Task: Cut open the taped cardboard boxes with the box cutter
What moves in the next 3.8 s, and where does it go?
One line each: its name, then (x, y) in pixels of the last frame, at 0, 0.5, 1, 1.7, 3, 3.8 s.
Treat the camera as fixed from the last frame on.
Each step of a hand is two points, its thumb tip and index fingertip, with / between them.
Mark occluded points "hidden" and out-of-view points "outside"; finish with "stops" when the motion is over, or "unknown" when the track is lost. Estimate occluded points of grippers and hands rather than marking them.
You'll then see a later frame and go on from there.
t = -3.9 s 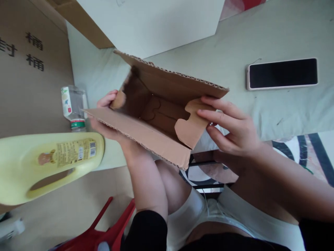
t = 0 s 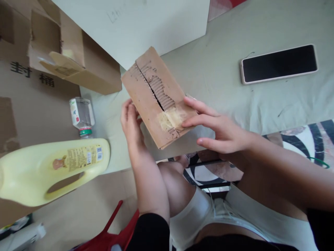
small taped cardboard box: (158, 98) hidden hidden (189, 98) (232, 107) (232, 110)
white box cutter: hidden (196, 103) (205, 104) (264, 49) hidden outside
right hand: (198, 143)/(183, 128) (202, 109)/(199, 100) (207, 109)/(204, 105) (251, 74)/(245, 63) unknown

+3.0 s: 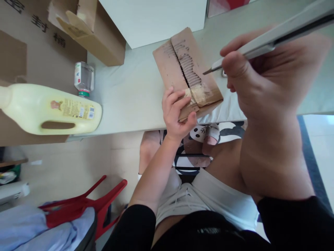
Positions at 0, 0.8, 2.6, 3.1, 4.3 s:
small taped cardboard box: (188, 75) (184, 75) (183, 73) (186, 73) (195, 72)
white box cutter: (271, 40) (263, 77) hidden (264, 82) (293, 58)
left hand: (197, 117)/(189, 100) (199, 114)/(193, 101) (199, 114)/(194, 101) (200, 114)/(195, 100) (202, 118)/(186, 93)
right hand: (221, 52)/(214, 66) (207, 68)/(210, 88) unknown

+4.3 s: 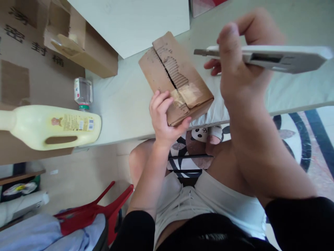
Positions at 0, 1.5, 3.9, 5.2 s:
small taped cardboard box: (176, 79) (136, 71) (153, 110) (130, 65)
white box cutter: (266, 57) hidden hidden (184, 110)
left hand: (190, 123)/(171, 100) (104, 101)/(118, 90) unknown
right hand: (226, 22)/(218, 49) (166, 103)/(166, 76) (169, 95)/(171, 88) (167, 82)/(177, 83)

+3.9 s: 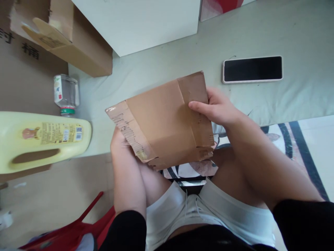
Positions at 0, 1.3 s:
small taped cardboard box: (164, 120) (142, 68)
right hand: (187, 104)/(184, 96) (187, 90)/(191, 90)

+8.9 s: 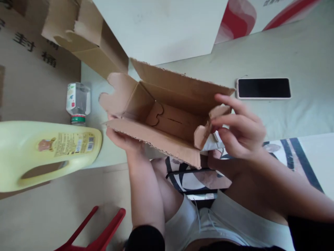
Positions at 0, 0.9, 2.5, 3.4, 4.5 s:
small taped cardboard box: (164, 113) (179, 116) (180, 119) (155, 73) (169, 92)
left hand: (109, 121)/(123, 108) (138, 117)/(130, 104) (139, 122)/(143, 106) (138, 109)/(147, 102) (149, 121)/(150, 103)
right hand: (217, 130)/(209, 128) (217, 140)/(208, 119) (220, 140)/(207, 116) (213, 137)/(202, 107) (212, 112)/(209, 105)

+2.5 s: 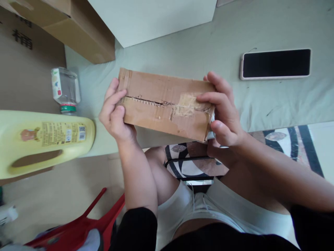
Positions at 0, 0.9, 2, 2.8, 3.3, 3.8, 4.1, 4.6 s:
small taped cardboard box: (165, 105) (128, 44) (152, 72) (156, 77) (159, 81) (160, 79) (160, 80) (163, 81)
white box cutter: hidden hidden (209, 109) (257, 50) (220, 142) (214, 148) (206, 146) (221, 150)
left hand: (120, 109)/(123, 91) (121, 95)/(132, 87) (129, 109)/(131, 87) unknown
right hand: (209, 128)/(196, 101) (202, 125)/(189, 89) (206, 97)/(205, 89) (233, 72)/(233, 58) (191, 125)/(197, 124) (191, 124)/(194, 130) (187, 123)/(193, 132) (196, 127)/(199, 132)

